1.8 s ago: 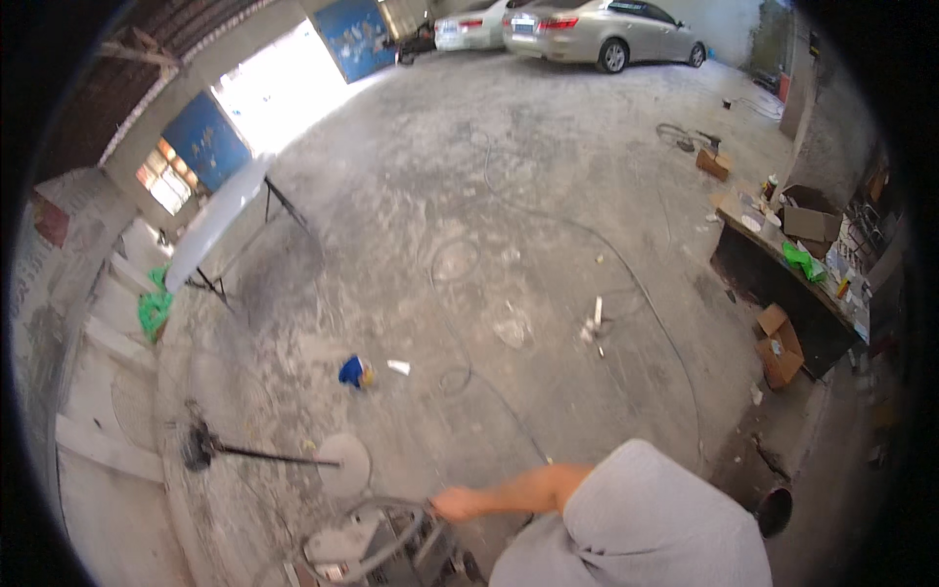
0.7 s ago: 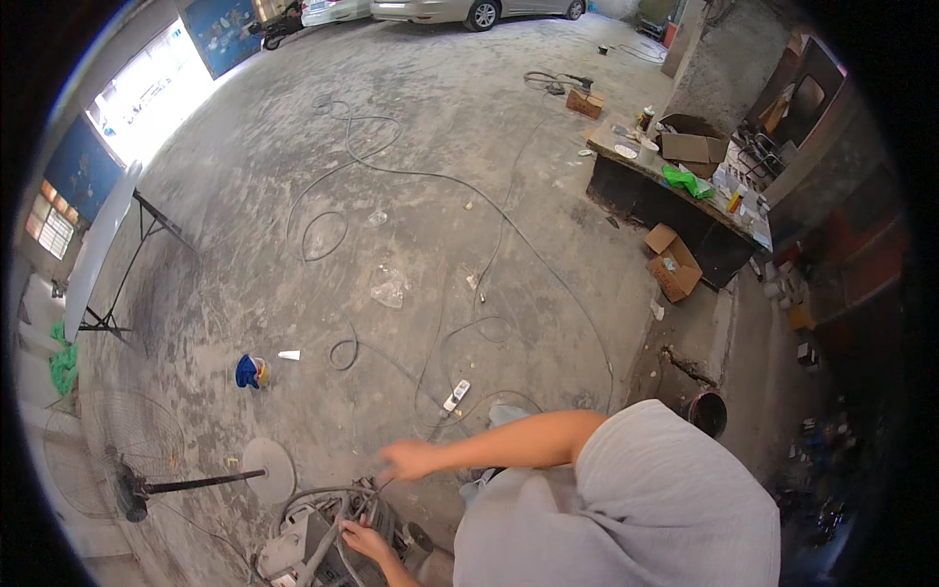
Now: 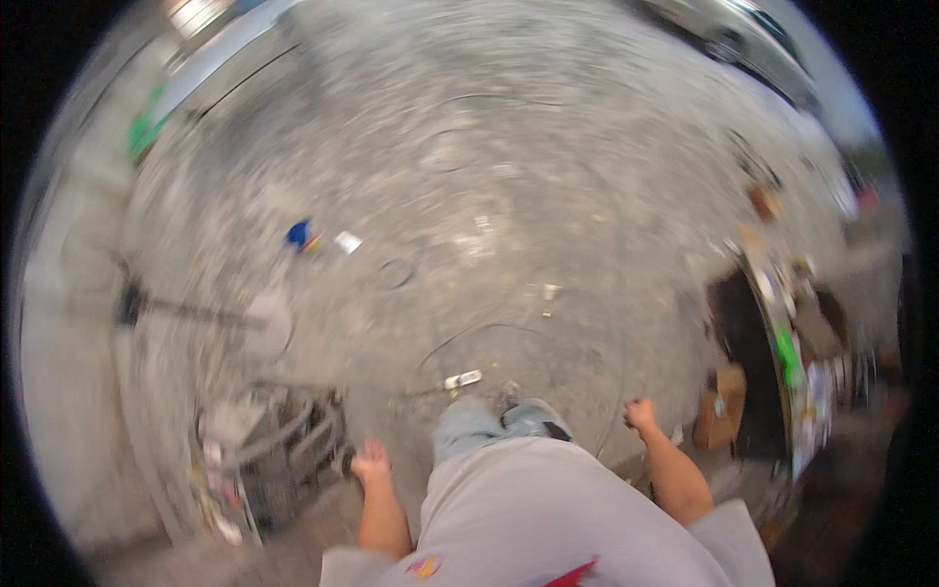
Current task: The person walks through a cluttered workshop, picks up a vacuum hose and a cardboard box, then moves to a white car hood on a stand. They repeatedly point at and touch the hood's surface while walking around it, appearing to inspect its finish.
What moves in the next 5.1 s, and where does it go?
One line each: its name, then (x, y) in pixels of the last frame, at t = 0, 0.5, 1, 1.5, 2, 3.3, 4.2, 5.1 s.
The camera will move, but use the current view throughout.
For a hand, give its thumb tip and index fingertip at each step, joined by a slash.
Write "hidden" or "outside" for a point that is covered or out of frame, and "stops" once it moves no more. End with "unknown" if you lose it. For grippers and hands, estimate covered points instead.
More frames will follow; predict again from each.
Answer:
left hand: (354, 459)/(361, 452) (423, 428)/(433, 431) (566, 519)/(577, 515) (544, 545)/(550, 539) outside outside outside outside
right hand: (623, 401)/(624, 408) (548, 328)/(556, 323) (458, 349)/(465, 345) (520, 414)/(515, 404) outside outside outside outside

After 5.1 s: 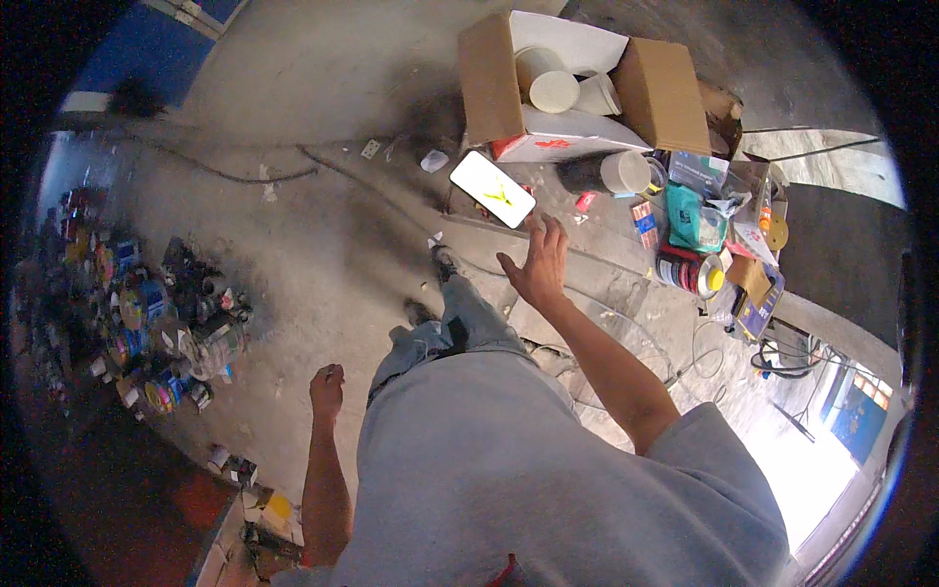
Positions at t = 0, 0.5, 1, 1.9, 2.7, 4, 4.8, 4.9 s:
left hand: (337, 368)/(340, 370) (354, 375)/(358, 380) (366, 370)/(368, 370) (357, 365)/(358, 366) (347, 334)/(343, 337) (579, 342)/(570, 330) (710, 399)/(709, 389) (708, 397)/(706, 386)
right hand: (505, 257)/(532, 219) (501, 239)/(507, 197) (510, 244)/(519, 204) (509, 237)/(527, 193) (536, 398)/(564, 392) (531, 482)/(525, 486) (614, 456)/(601, 460) (620, 459)/(608, 462)

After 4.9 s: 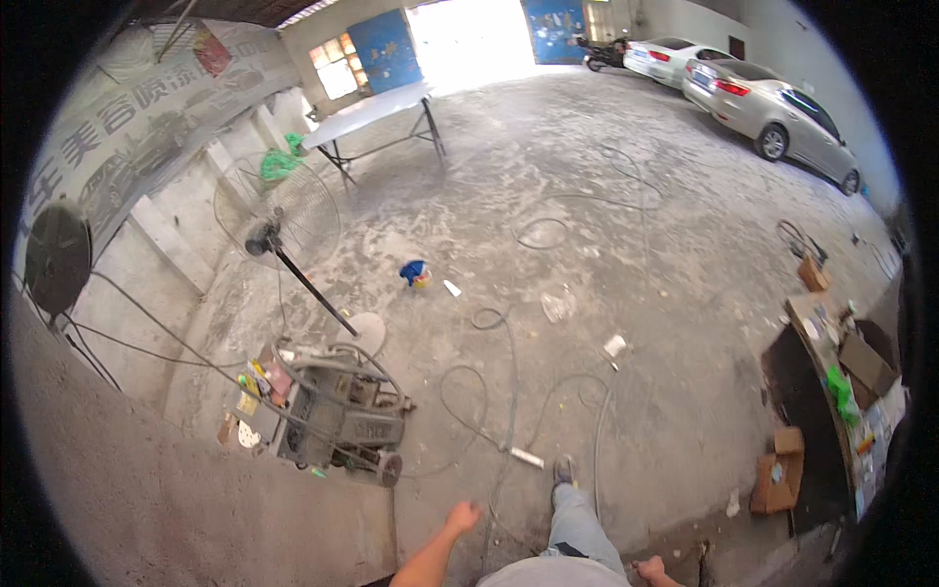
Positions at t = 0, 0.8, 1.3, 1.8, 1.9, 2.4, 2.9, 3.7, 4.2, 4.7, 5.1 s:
left hand: (481, 509)/(472, 509) (504, 417)/(495, 428) (504, 254)/(499, 261) (467, 285)/(463, 289) (449, 285)/(447, 291) (452, 251)/(451, 259) (410, 210)/(410, 218) (373, 224)/(371, 225) (355, 214)/(357, 215) (327, 223)/(328, 224) (327, 227)/(328, 230)
right hand: (631, 566)/(643, 568) (649, 397)/(655, 403) (631, 303)/(633, 310) (595, 271)/(599, 274) (576, 242)/(582, 245) (480, 162)/(484, 163) (493, 162)/(500, 162) (431, 162)/(434, 163) (407, 163)/(412, 163) (369, 160)/(374, 161) (329, 162)/(332, 162)

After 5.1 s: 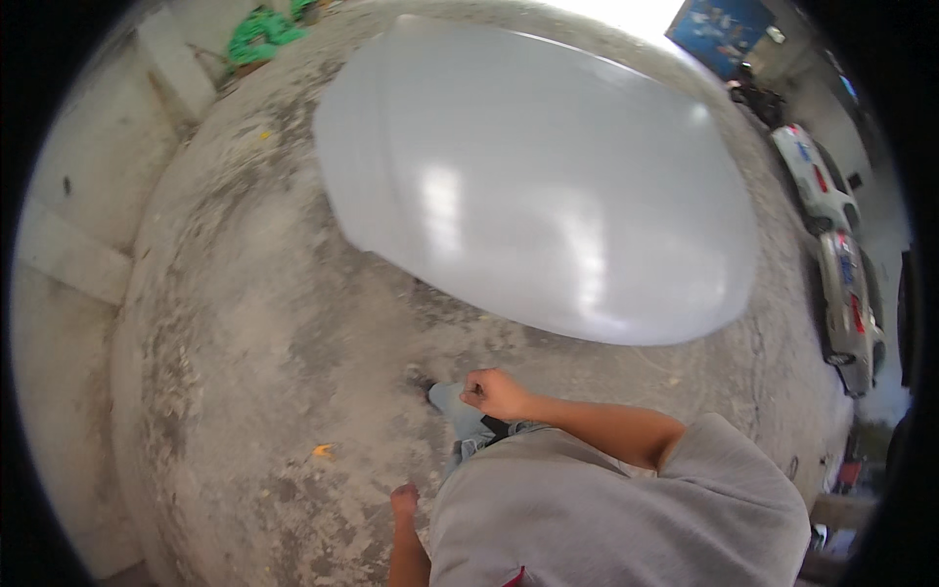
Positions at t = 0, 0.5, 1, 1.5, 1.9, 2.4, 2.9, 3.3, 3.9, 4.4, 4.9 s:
left hand: (410, 485)/(414, 491) (310, 462)/(318, 468) (264, 382)/(265, 387) (248, 292)/(248, 297) (235, 247)/(234, 254) (255, 197)/(253, 202) (300, 153)/(299, 160) (279, 171)/(276, 175) (289, 144)/(287, 150) (302, 136)/(303, 142) (270, 147)/(267, 151)
right hand: (464, 397)/(473, 396) (312, 334)/(324, 331) (307, 276)/(319, 286) (278, 226)/(287, 236) (263, 149)/(270, 152) (300, 117)/(306, 121) (305, 118)/(325, 120) (302, 117)/(312, 124) (302, 128)/(326, 127) (300, 140)/(330, 138) (313, 98)/(346, 91)

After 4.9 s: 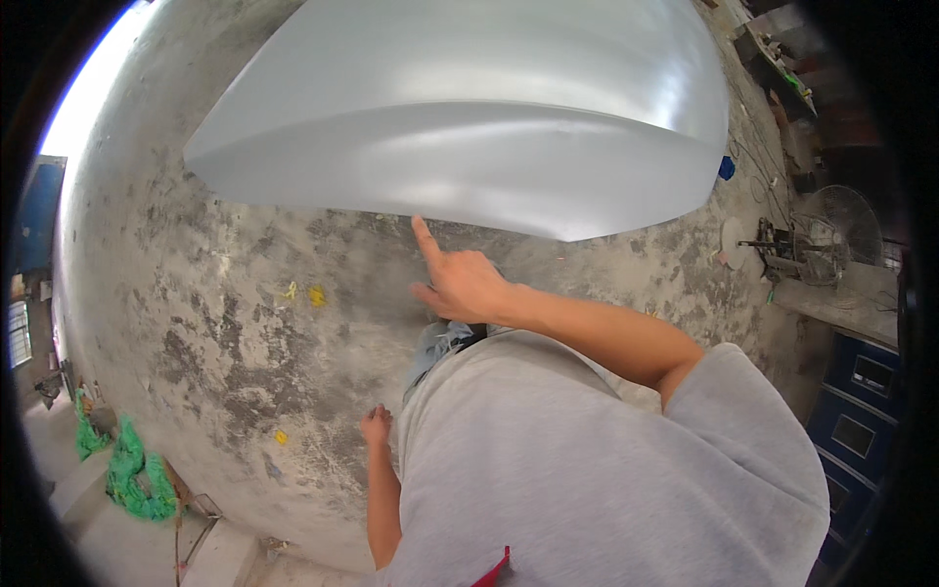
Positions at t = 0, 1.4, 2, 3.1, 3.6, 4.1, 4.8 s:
left hand: (379, 402)/(384, 406) (271, 357)/(277, 360) (250, 374)/(255, 380) (250, 355)/(256, 361) (266, 363)/(271, 368) (252, 373)/(258, 379) (231, 335)/(235, 340)
right hand: (423, 293)/(428, 221) (288, 268)/(291, 211) (276, 246)/(291, 193) (378, 349)/(398, 345) (302, 310)/(324, 293) (306, 310)/(330, 299) (326, 306)/(343, 306)

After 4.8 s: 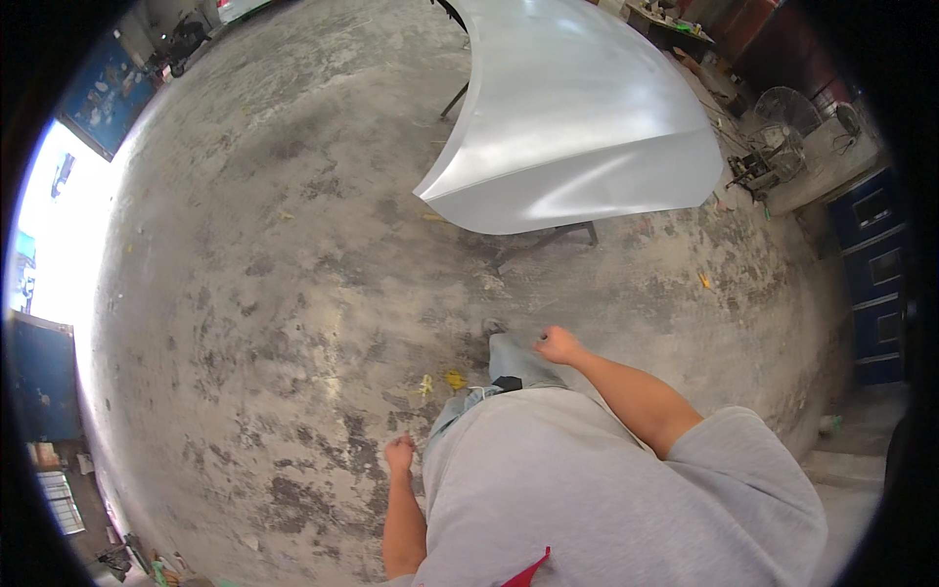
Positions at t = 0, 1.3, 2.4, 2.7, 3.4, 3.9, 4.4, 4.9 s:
left hand: (405, 435)/(410, 440) (453, 454)/(458, 458) (436, 455)/(440, 461) (433, 443)/(435, 445) (474, 436)/(469, 442) (561, 319)/(560, 324) (614, 277)/(606, 283) (588, 329)/(574, 330)
right hand: (536, 345)/(544, 342) (547, 336)/(555, 324) (534, 362)/(541, 350) (572, 373)/(578, 363) (639, 461)/(639, 469) (653, 421)/(651, 428) (682, 358)/(680, 366) (715, 355)/(715, 359)

